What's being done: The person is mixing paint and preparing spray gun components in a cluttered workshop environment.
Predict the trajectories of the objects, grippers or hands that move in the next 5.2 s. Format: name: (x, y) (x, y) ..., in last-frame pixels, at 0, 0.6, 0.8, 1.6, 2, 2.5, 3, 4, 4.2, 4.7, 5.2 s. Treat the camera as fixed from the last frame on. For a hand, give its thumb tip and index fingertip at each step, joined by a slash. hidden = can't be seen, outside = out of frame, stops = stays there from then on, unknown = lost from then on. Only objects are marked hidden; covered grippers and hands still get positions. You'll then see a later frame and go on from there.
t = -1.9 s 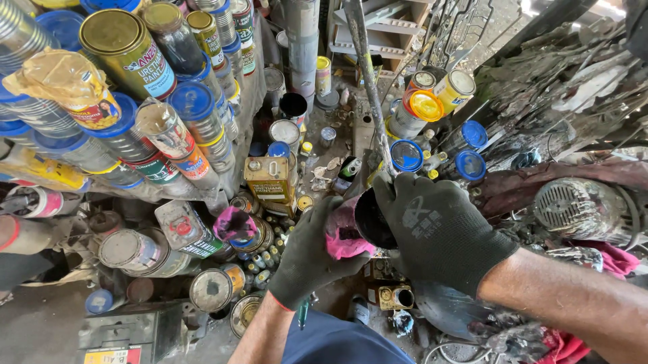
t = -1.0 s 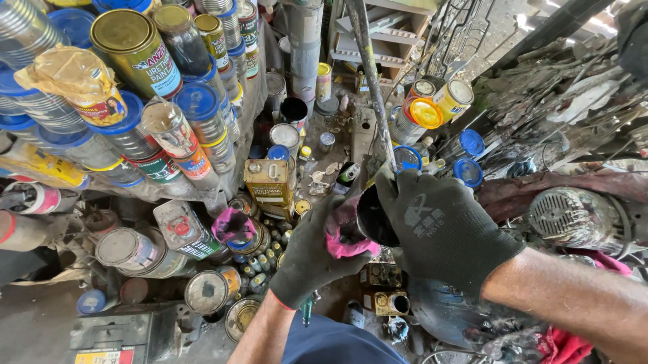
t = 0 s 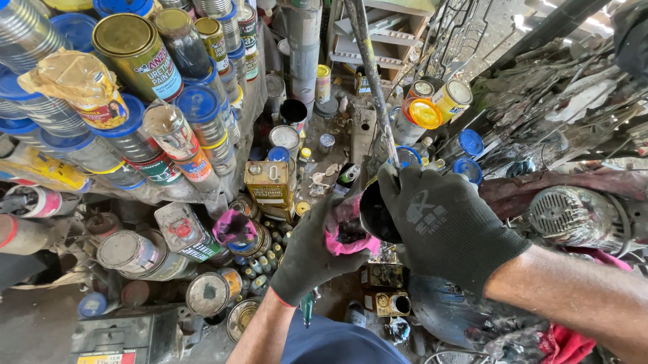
long metal stirring stick: (375, 84) (377, 83) (372, 82) (356, 85) (352, 87) (345, 88) (342, 90) (345, 88) stops
right hand: (405, 233)/(393, 180) (407, 218)/(395, 172) (407, 221)/(392, 168) (402, 224)/(391, 180) (402, 224)/(387, 185) (400, 223)/(386, 189) (395, 224)/(388, 193) (401, 215)/(394, 183) (405, 218)/(396, 185) (405, 217)/(396, 185) (407, 212)/(399, 185)

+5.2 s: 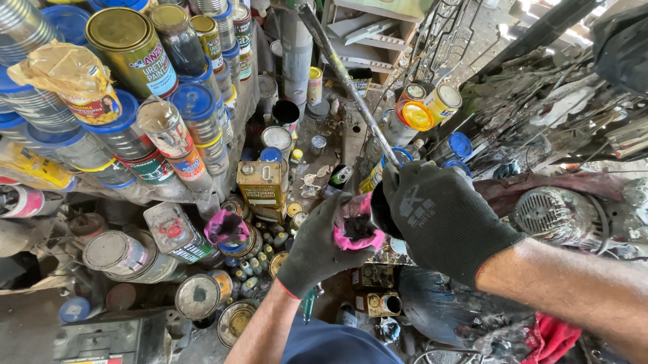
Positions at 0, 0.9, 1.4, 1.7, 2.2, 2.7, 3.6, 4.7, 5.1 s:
small can of black paint: (384, 210) (385, 210) (386, 210) (388, 211) (392, 212) (396, 216) (422, 225) (376, 248) (379, 245)
long metal stirring stick: (348, 86) (348, 88) (349, 89) (351, 91) (353, 93) (359, 98) (520, 133) (393, 204) (398, 202)
pink straining cloth: (356, 224) (359, 224) (360, 224) (362, 226) (365, 226) (369, 229) (367, 218) (367, 226) (374, 223)
spray gun with green handle and paint cup: (309, 302) (309, 301) (310, 301) (311, 301) (313, 301) (317, 303) (332, 285) (355, 290) (361, 287)
left hand: (373, 250)/(352, 195) (373, 251)/(352, 195) (376, 250)/(354, 188) (378, 252)/(352, 175) (380, 253)/(353, 175) (385, 255)/(372, 203) (384, 243)/(367, 200) (383, 252)/(355, 202) (389, 247)/(362, 199)
right hand: (406, 212)/(398, 185) (413, 221)/(404, 196) (410, 214)/(404, 187) (413, 214)/(408, 191) (413, 211)/(408, 184) (414, 214)/(415, 190) (427, 252)/(440, 186) (384, 255)/(378, 227) (391, 247)/(384, 229)

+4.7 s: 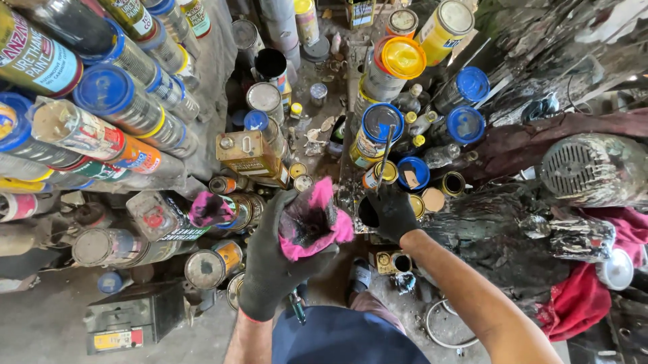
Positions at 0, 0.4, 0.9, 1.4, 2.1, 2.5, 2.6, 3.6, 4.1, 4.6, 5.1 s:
small can of black paint: (372, 210) (375, 206) (387, 205) stops
long metal stirring stick: (385, 162) (391, 159) (403, 149) stops
pink straining cloth: (314, 221) (320, 217) (345, 200) (394, 196) (399, 209) (438, 234) (453, 242) (451, 189) (404, 200) (327, 209) (324, 209)
spray gun with green handle and paint cup: (297, 302) (303, 299) (318, 281) (347, 259) (372, 249) (368, 250) (367, 252) (388, 290) (429, 303) (430, 294) (434, 292)
left hand: (334, 251)/(297, 192) (340, 245)/(305, 188) (363, 229)/(327, 168) (403, 225)/(379, 161) (387, 243)/(386, 185) (403, 222)/(404, 210) (433, 230)/(439, 212) (414, 165)/(412, 158) (381, 173)/(380, 167) (309, 180)/(308, 181) (324, 184)/(314, 183)
right hand: (378, 219)/(370, 190) (386, 209)/(377, 190) (331, 295)/(324, 251) (324, 259)/(326, 236) (364, 267)/(370, 244) (367, 279)/(371, 255) (367, 282)/(371, 259) (381, 326)/(382, 302) (410, 334)/(416, 313) (413, 326)/(417, 306) (416, 321)/(421, 301)

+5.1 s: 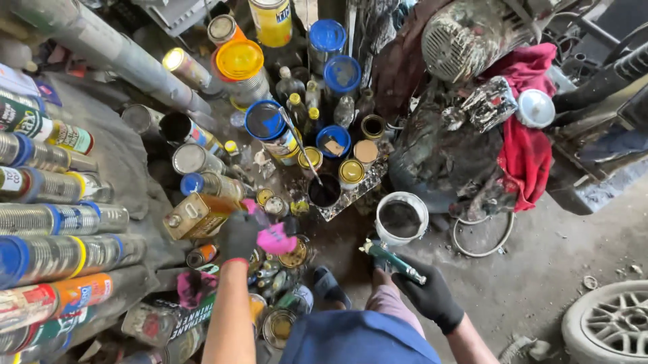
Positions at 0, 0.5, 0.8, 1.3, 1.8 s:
pink straining cloth: (271, 232) (339, 203) (352, 178) stops
spray gun with green handle and paint cup: (397, 240) (399, 228) (429, 214) (521, 210) (559, 209)
left hand: (257, 212)/(251, 216) (342, 178)/(321, 168) (356, 152)/(343, 138) (572, 121)/(596, 74) (595, 105)/(592, 69)
right hand: (395, 275)/(392, 255) (400, 264)/(393, 241) (429, 250)/(420, 225) (512, 240)/(510, 233) (548, 239)/(547, 226)

